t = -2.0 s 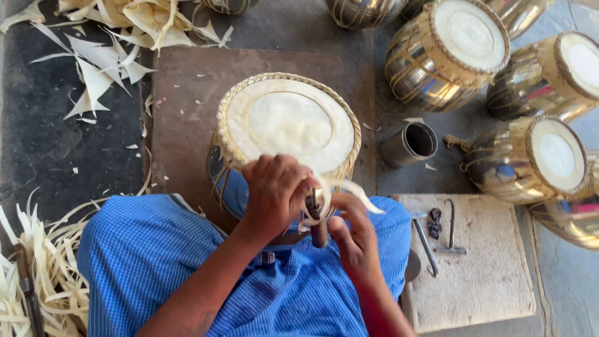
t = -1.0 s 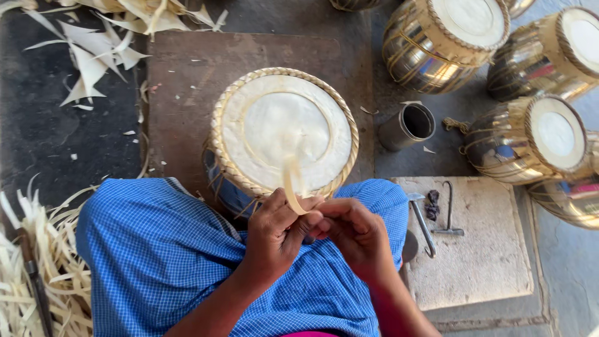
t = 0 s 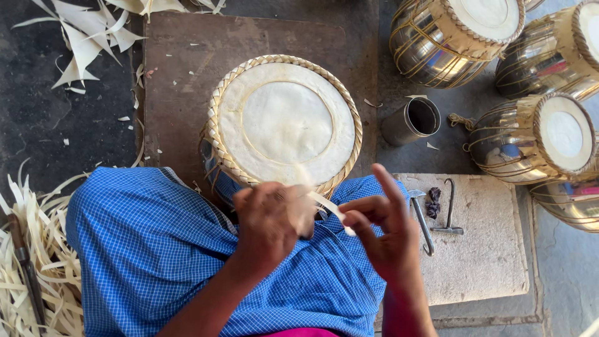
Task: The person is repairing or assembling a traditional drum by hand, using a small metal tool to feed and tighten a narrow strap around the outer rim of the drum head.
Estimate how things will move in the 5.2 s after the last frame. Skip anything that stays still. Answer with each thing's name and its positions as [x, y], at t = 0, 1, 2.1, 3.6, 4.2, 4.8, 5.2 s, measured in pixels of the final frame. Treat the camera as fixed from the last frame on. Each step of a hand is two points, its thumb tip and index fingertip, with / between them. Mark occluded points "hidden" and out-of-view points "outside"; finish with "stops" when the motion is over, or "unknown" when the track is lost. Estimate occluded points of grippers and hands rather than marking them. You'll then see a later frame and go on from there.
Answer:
drum with braided rim: [284, 133] [278, 134] [271, 94] [289, 126] [290, 124] [285, 95] [283, 89]
wooden-handled awl: [304, 223] [304, 223] [337, 223] [317, 288] [315, 299] [354, 169] [341, 165]
narrow rawhide strap: [328, 206] [299, 170] [311, 143] [357, 206] [362, 189] [318, 80] [337, 79]
left hand: [309, 213]/[311, 206] [305, 197]/[302, 188] [292, 84]/[291, 77] [313, 202]/[322, 184] [328, 191]/[324, 181] [309, 94]/[299, 95] [308, 95]/[298, 97]
right hand: [346, 215]/[376, 169] [314, 197]/[315, 185] [326, 245]/[329, 215] [320, 205]/[325, 199] [324, 320]/[320, 293] [341, 192]/[352, 161] [341, 190]/[344, 165]

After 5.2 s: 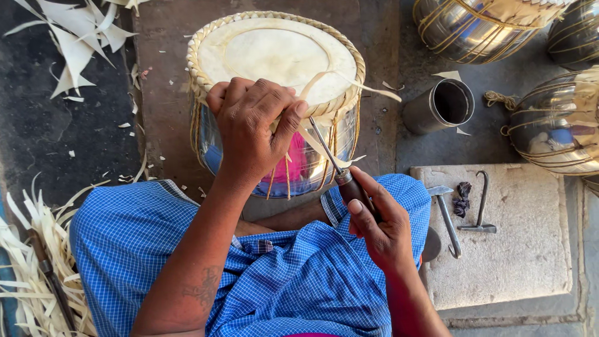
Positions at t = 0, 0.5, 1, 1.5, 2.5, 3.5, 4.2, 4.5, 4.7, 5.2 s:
drum with braided rim: [277, 94] [273, 87] [271, 97] [279, 143] [277, 149] [277, 149] [278, 146] [279, 145] [281, 128] [278, 121]
wooden-handled awl: [348, 185] [336, 180] [316, 192] [316, 243] [313, 249] [313, 249] [313, 249] [313, 249] [315, 246] [318, 316]
narrow rawhide strap: [342, 79] [345, 84] [349, 115] [334, 268] [305, 249] [284, 236] [296, 239] [295, 246] [314, 214] [331, 209]
left hand: [306, 103]/[295, 103] [321, 124]/[292, 98] [313, 141]/[294, 121] [313, 221]/[302, 216] [311, 226]/[303, 220] [308, 219]/[302, 210] [315, 230]/[306, 222] [312, 227]/[310, 225] [316, 195]/[320, 190] [308, 185]/[315, 176]
right hand: [352, 203]/[355, 172] [354, 185]/[335, 162] [319, 208]/[320, 176] [345, 263]/[334, 258] [334, 228]/[320, 207] [336, 228]/[329, 206] [328, 212]/[330, 210] [330, 230]/[339, 223] [310, 262]/[309, 220] [322, 309]/[321, 289]

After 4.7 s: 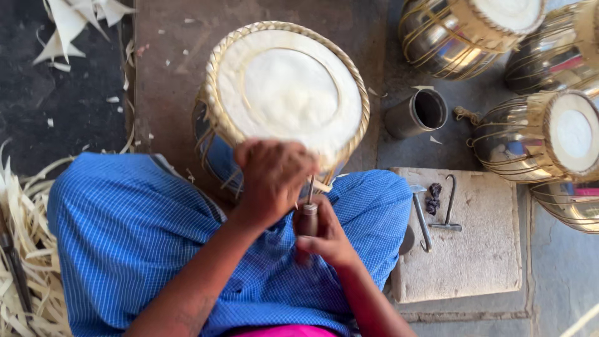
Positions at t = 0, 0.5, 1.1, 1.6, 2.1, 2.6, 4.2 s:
drum with braided rim: [285, 105] [279, 98] [280, 120] [280, 125] [280, 122] stops
wooden-handled awl: [307, 220] [303, 290] [314, 295] [314, 295] [314, 295] [314, 295] [454, 134]
narrow rawhide strap: [320, 168] [335, 167] [325, 198] [316, 200] [308, 203] stops
left hand: [311, 171]/[316, 167] [304, 162]/[312, 153] [304, 205]/[300, 193] [307, 211]/[299, 202] [299, 209]/[298, 196] [293, 205]/[288, 176] [272, 197]/[274, 174]
right hand: [297, 241]/[297, 203] [305, 288]/[305, 269] [334, 208]/[342, 208] [314, 218]/[319, 219] [299, 219]/[310, 218] [321, 281]/[331, 258] [501, 109]/[496, 99]

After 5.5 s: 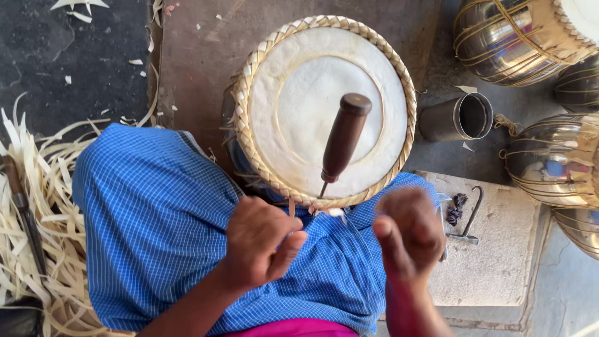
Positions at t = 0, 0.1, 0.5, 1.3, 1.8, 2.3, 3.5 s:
narrow rawhide strap: [292, 208] [308, 213] [304, 206] [305, 236] [289, 238] [286, 233] [296, 229]
left hand: [308, 228]/[299, 219] [313, 229]/[301, 223] [314, 222]/[305, 225] [304, 231]/[297, 230] [315, 259]/[322, 230] [308, 226]/[314, 218] [303, 208]/[305, 206]
right hand: [371, 211]/[388, 214] [359, 237]/[375, 248] [307, 249]/[310, 234] [336, 242]/[332, 239] [316, 257]/[316, 246] [335, 228]/[345, 217] [322, 207]/[327, 202]

